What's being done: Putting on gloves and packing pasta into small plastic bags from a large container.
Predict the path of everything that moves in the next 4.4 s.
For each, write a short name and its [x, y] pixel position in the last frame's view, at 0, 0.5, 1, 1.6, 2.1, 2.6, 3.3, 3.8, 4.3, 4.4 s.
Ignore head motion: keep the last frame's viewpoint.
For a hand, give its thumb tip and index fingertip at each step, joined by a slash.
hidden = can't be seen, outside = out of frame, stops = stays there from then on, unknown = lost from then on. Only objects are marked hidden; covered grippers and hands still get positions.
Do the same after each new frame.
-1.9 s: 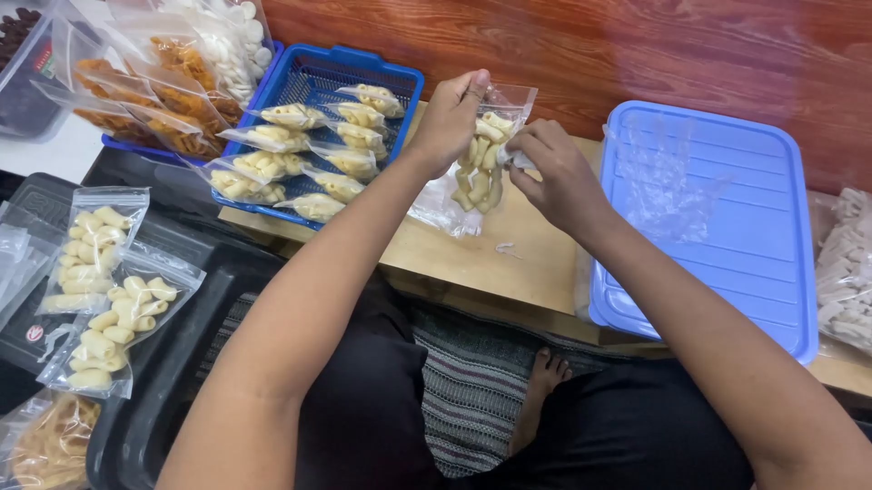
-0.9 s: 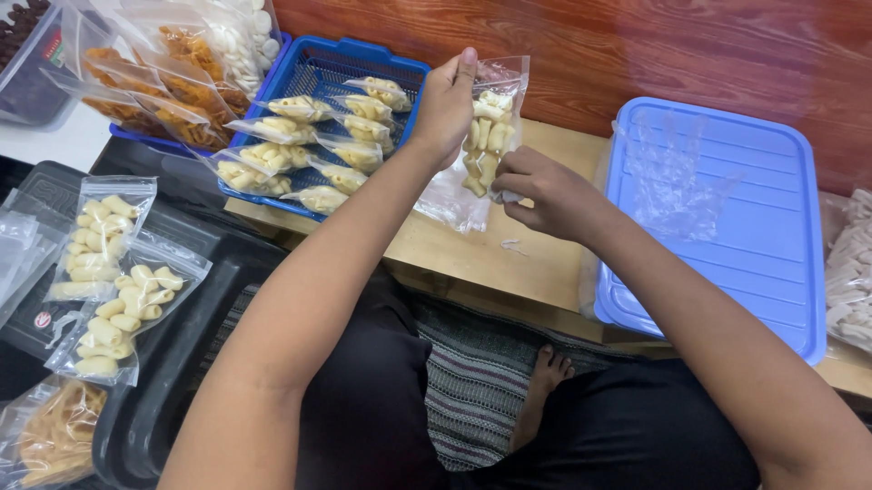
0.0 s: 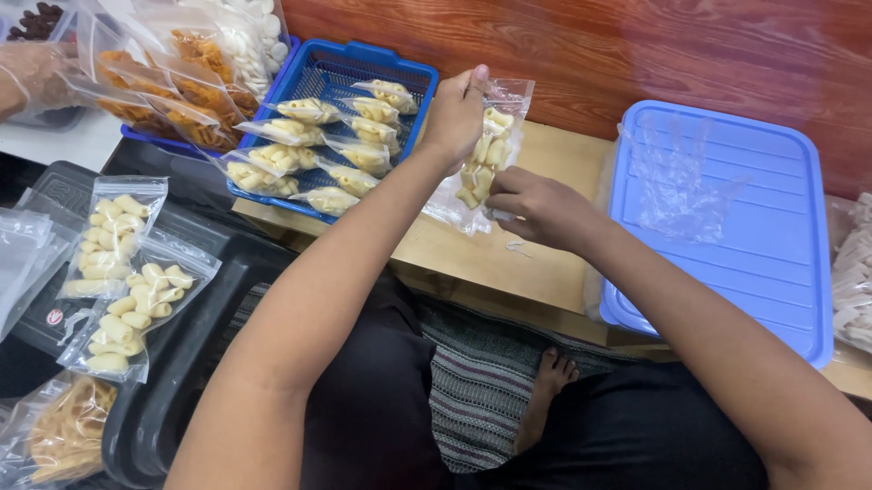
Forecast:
small zip bag of pale pasta: [490, 146] [504, 148] [519, 147] [536, 112] [498, 127] [496, 133] [511, 142] [511, 142] [510, 154] [508, 164]
crumpled white tissue: [496, 211] [503, 197] [570, 147] [556, 155] [544, 163] [549, 112] [559, 111] [549, 116] [523, 119] [507, 125]
left hand: [482, 64]/[489, 100] [510, 79]/[511, 113] [506, 67]/[500, 105] [504, 52]/[486, 51] [513, 102]/[519, 89] [529, 124]/[525, 93] [540, 139]/[560, 102] [544, 150]/[557, 135] [539, 154]/[538, 150] [533, 156]/[541, 144]
right hand: [497, 214]/[490, 210] [497, 187]/[503, 188] [585, 142]/[561, 142] [525, 160]/[534, 147] [523, 162]/[517, 151] [552, 115]/[561, 98] [560, 116]/[558, 107] [547, 117]/[546, 107] [529, 117]/[523, 111] [513, 122]/[507, 115]

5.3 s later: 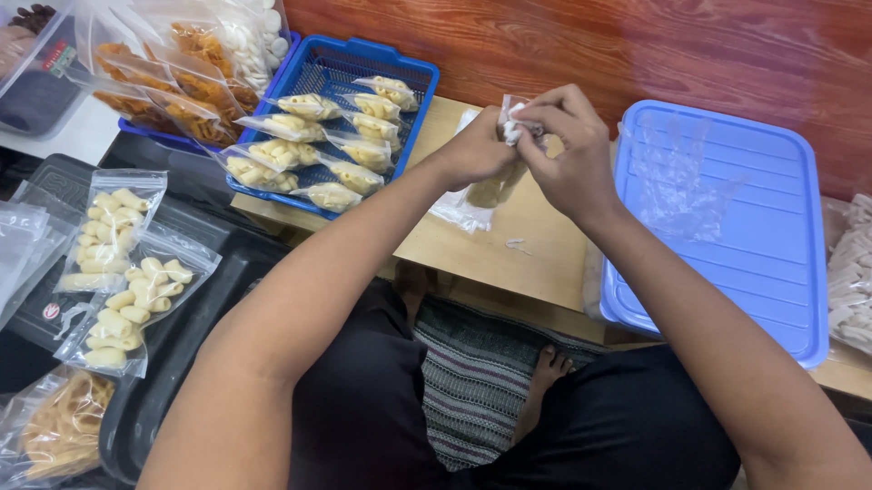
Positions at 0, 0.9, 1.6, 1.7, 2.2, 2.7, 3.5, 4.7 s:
small zip bag of pale pasta: [504, 163] [490, 156] [492, 144] [492, 131] [493, 133] [491, 141] [496, 158] [494, 135]
crumpled white tissue: [514, 125] [490, 141] hidden hidden hidden [475, 182] [521, 130] [505, 150]
left hand: [524, 152]/[535, 153] [511, 88]/[546, 96] [500, 91]/[521, 108] [489, 86]/[525, 113] [513, 98]/[528, 108] [509, 87]/[514, 109] [518, 81]/[526, 127] [494, 54]/[490, 98]
right hand: [522, 126]/[511, 116] [493, 140]/[489, 139] [481, 165]/[475, 157] [464, 187]/[472, 187] [479, 180]/[469, 190] [479, 189]/[477, 187] [522, 131]/[518, 124] [505, 158]/[506, 149]

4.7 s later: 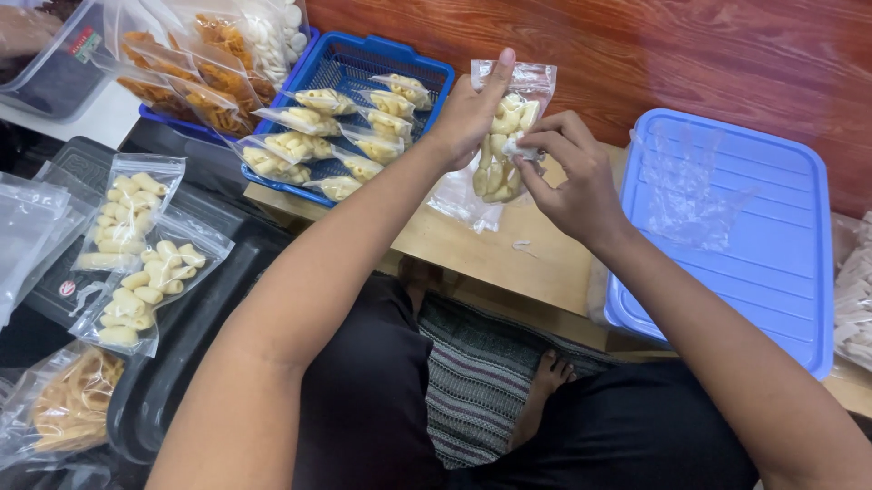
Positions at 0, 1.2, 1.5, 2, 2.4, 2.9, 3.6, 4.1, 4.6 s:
small zip bag of pale pasta: [508, 132] [492, 124] [493, 123] [493, 123] [503, 121] [511, 127] [505, 159] stops
crumpled white tissue: [519, 147] [521, 164] [514, 175] [505, 176] [495, 163] [492, 174] [543, 125] stops
left hand: [512, 51]/[506, 95] [489, 39]/[477, 64] [491, 39]/[464, 64] [488, 38]/[481, 66] [502, 41]/[487, 87] [515, 56]/[494, 107] [533, 82]/[520, 138] [537, 89]/[519, 154] [518, 58]/[523, 85]
right hand: [518, 154]/[520, 145] [510, 175]/[510, 168] [508, 184]/[512, 183] [504, 186]/[504, 184] [497, 172]/[498, 164] [488, 182]/[491, 179] [532, 123]/[530, 116] stops

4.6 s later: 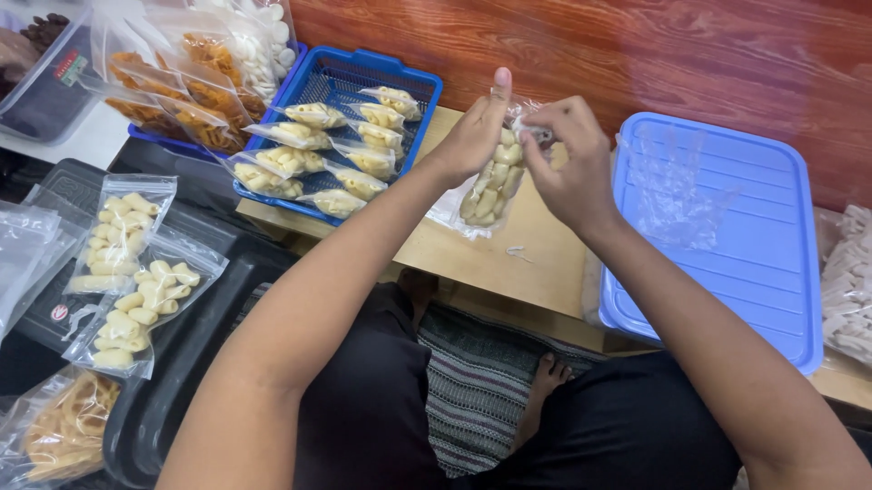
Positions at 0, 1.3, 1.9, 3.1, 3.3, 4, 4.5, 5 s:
small zip bag of pale pasta: [500, 166] [487, 140] [486, 141] [482, 177] [481, 177] [468, 163] [444, 164] [349, 17]
crumpled white tissue: [531, 132] hidden hidden [517, 139] [532, 133] [556, 148] [535, 155] [447, 28]
left hand: [503, 69]/[510, 94] [477, 60]/[521, 83] [472, 58]/[523, 82] [510, 102]/[515, 164] [520, 85]/[516, 161] [517, 152]/[509, 153] [485, 155]/[476, 158] [374, 15]/[351, 10]
right hand: [525, 131]/[521, 123] [482, 203]/[477, 202] [479, 208]/[473, 209] [505, 138]/[501, 130] [526, 137]/[524, 127] [549, 148]/[541, 135] [495, 142]/[500, 136] [391, 5]/[407, 9]

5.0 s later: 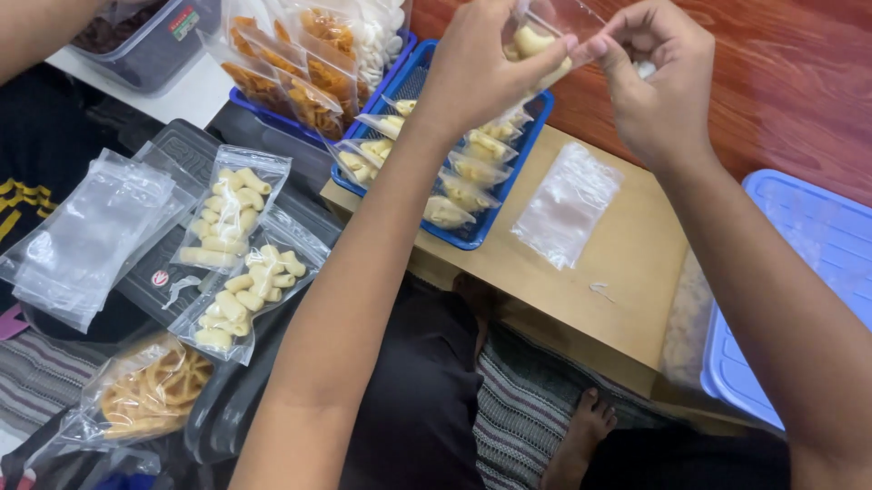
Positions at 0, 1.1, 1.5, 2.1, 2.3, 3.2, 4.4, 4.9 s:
small zip bag of pale pasta: [541, 38] [430, 70] [428, 88] [429, 91] [431, 91] [436, 90] [438, 90] [444, 90]
left hand: [580, 45]/[552, 34] [420, 102]/[418, 100] [422, 103]/[416, 102] [420, 109]/[411, 105] [423, 110]/[411, 102] [425, 138]/[440, 129] [423, 123]/[429, 118] [428, 108]/[429, 90]
right hand: [586, 32]/[604, 40] [443, 60]/[450, 67] [440, 89]/[443, 88] [446, 91]/[446, 93] [438, 99]/[446, 89] [447, 92]/[456, 92] [445, 97]/[447, 91] [436, 86]/[448, 88]

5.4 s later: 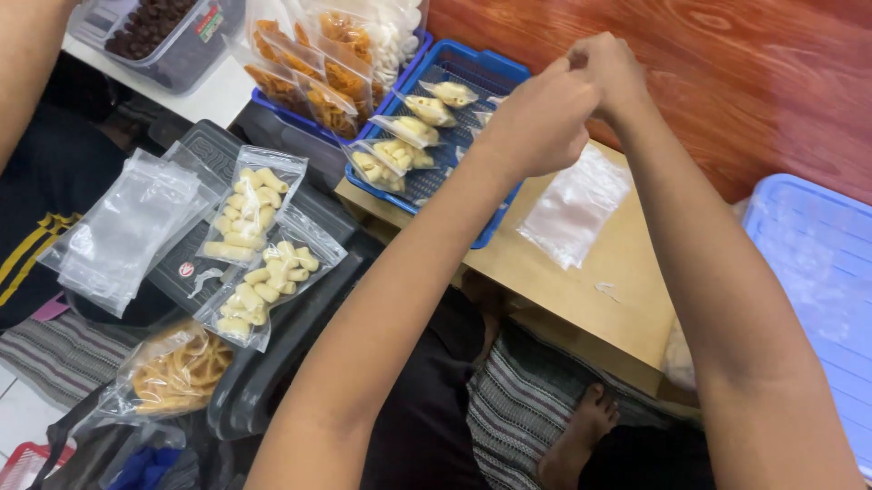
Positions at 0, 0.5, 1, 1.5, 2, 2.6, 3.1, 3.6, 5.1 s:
crumpled white tissue: hidden hidden hidden hidden [646, 223] [586, 218] [516, 196] stops
stack of empty clear plastic bags: [575, 206] [585, 199] [608, 208] [644, 223] [636, 233] stops
left hand: [565, 120]/[574, 115] [576, 213]/[547, 173] [582, 225]/[562, 192] [624, 239]/[597, 209] [622, 207]/[618, 209] [582, 198]/[555, 195] [607, 200]/[558, 182] [644, 168]/[596, 149] [754, 289]/[726, 242]
right hand: [570, 76]/[566, 77] [596, 205]/[620, 211] [600, 230]/[617, 237] [641, 253]/[665, 243] [630, 225]/[647, 201] [563, 219]/[568, 207] [529, 185]/[535, 169] [572, 178]/[579, 158] [812, 282]/[813, 279]

